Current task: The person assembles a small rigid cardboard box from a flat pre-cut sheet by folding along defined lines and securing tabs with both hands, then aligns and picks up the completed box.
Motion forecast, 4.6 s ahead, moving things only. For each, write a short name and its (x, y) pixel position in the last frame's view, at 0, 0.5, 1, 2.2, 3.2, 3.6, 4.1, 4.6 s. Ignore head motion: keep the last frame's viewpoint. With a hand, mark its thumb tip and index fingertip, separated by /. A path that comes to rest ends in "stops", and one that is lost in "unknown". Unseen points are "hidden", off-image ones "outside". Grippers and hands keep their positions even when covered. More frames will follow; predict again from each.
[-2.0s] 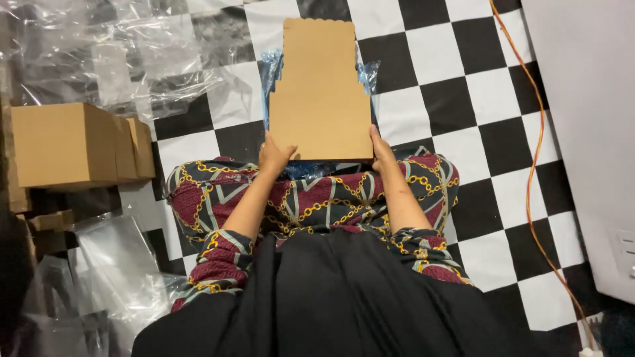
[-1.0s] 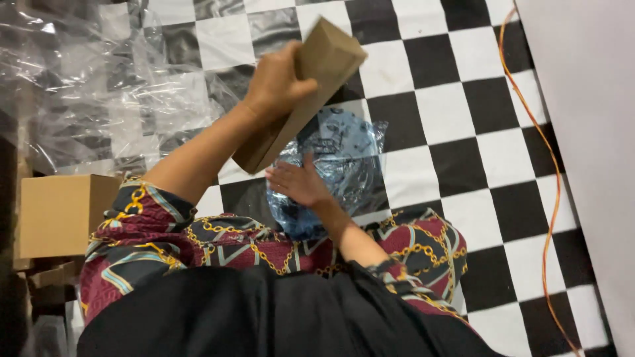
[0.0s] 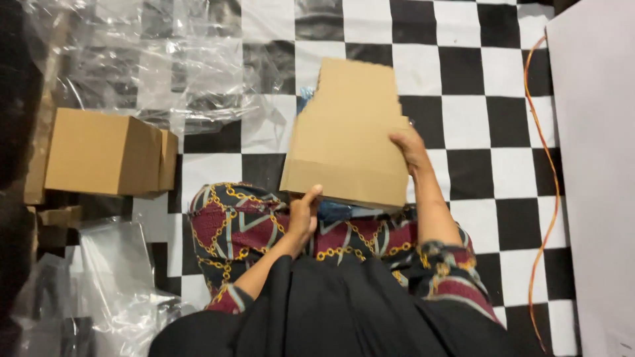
stack of flat cardboard sheets: (349, 137) (339, 146) (344, 141) (347, 137) stops
left hand: (322, 187)/(316, 188) (313, 201)/(304, 207) (298, 190)/(289, 180) (321, 187)/(324, 183) (341, 224)/(336, 184) (332, 204)/(336, 181) (331, 169)/(325, 156) (355, 189)/(359, 167)
right hand: (382, 133)/(390, 118) (376, 168)/(390, 158) (387, 206)/(384, 201) (375, 208)/(381, 191) (358, 206)/(351, 194) (370, 206)/(358, 186) (366, 174)/(374, 177) (382, 177)/(394, 171)

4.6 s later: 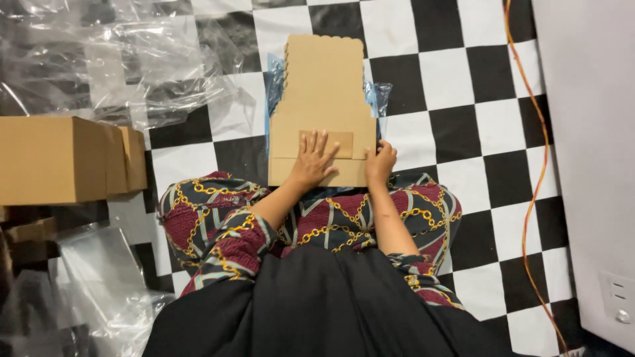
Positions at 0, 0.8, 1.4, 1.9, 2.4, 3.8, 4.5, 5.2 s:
left hand: (337, 165)/(338, 142) (334, 180)/(326, 143) (332, 177)/(323, 145) (337, 180)/(338, 148) (335, 180)/(336, 149) (282, 141)/(274, 134) (280, 159)/(263, 143) (323, 170)/(306, 141)
right hand: (364, 149)/(376, 141) (342, 152)/(340, 127) (360, 156)/(356, 131) (355, 146)/(349, 129) (344, 138)/(344, 122) (330, 157)/(320, 145) (319, 159)/(318, 137) (324, 165)/(324, 144)

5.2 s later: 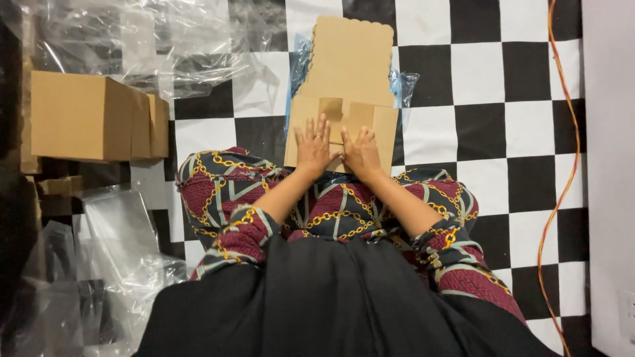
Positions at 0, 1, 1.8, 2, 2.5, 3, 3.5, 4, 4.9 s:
left hand: (342, 157)/(328, 125) (337, 152)/(329, 111) (317, 127)/(313, 110) (319, 129)/(316, 112) (335, 151)/(328, 122) (338, 132)/(331, 105) (339, 134)/(334, 104) (348, 177)/(343, 137) (354, 164)/(358, 145)
right hand: (343, 152)/(345, 130) (352, 152)/(347, 132) (336, 133)/(326, 125) (336, 132)/(322, 119) (341, 140)/(348, 136) (356, 143)/(354, 126) (368, 123)/(369, 108) (365, 142)/(371, 148) (368, 133)/(368, 112)

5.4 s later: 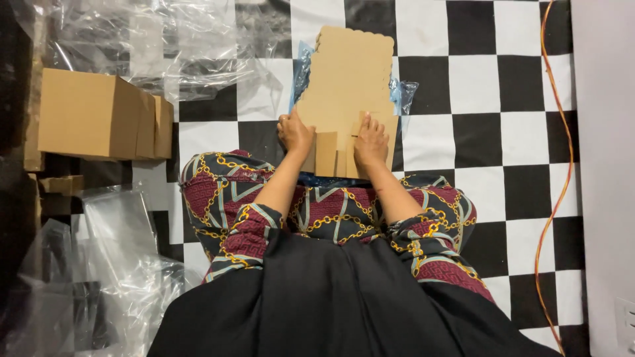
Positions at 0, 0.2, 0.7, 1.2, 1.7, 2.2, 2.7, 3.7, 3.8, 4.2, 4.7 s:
left hand: (313, 129)/(296, 109) (306, 123)/(298, 105) (316, 136)/(310, 125) (318, 130)/(308, 117) (322, 139)/(331, 117) (317, 151)/(331, 133) (326, 172)/(331, 144) (335, 121)/(330, 112) (336, 121)/(332, 112) (337, 119)/(340, 103) (354, 127)/(352, 98)
right hand: (365, 133)/(368, 114) (366, 133)/(369, 114) (354, 125)/(360, 127) (368, 124)/(370, 127) (367, 126)/(372, 119) (375, 153)/(370, 131) (369, 176)/(359, 144) (375, 124)/(385, 123) (376, 125)/(385, 126) (372, 134)/(374, 117) (374, 123)/(370, 104)

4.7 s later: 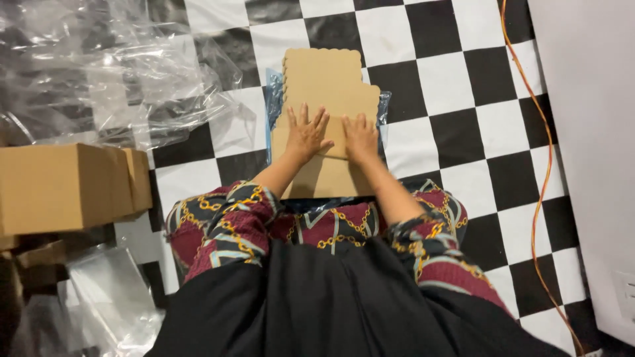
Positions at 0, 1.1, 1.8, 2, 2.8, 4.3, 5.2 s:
left hand: (333, 145)/(326, 116) (338, 150)/(343, 136) (343, 136)/(346, 124) (318, 124)/(312, 109) (316, 117)/(301, 98) (316, 123)/(301, 107) (308, 128)/(301, 100)
right hand: (353, 136)/(346, 118) (373, 120)/(382, 119) (355, 111)/(358, 98) (356, 111)/(361, 91) (343, 116)/(348, 99) (344, 116)/(349, 98) (344, 123)/(347, 98)

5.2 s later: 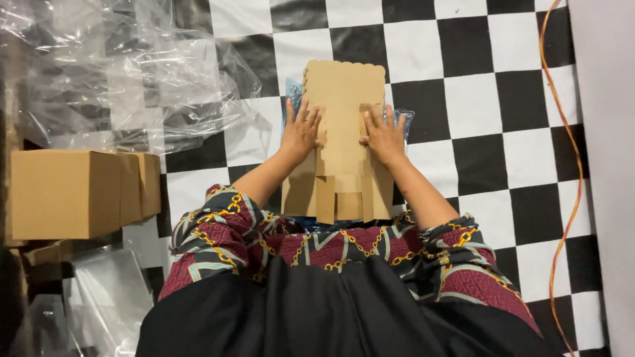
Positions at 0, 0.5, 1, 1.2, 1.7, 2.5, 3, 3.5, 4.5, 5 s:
scalloped cardboard box sheet: (343, 140) (346, 141) (349, 153) (346, 158) (343, 155) (345, 149) (345, 154) (350, 145) (350, 172) (344, 174)
left hand: (324, 144)/(320, 114) (314, 121)/(321, 109) (320, 112)/(326, 99) (326, 107)/(328, 106) (329, 136)/(336, 110) (317, 98)/(316, 95) (333, 98)/(327, 97) (340, 134)/(323, 111) (331, 147)/(334, 149) (321, 151)/(336, 145)
right hand: (361, 141)/(367, 115) (366, 113)/(366, 100) (370, 114)/(367, 92) (367, 112)/(369, 110) (355, 121)/(350, 107) (372, 103)/(372, 92) (374, 97)/(379, 103) (367, 145)/(373, 127) (380, 156)/(372, 152) (362, 156)/(355, 149)

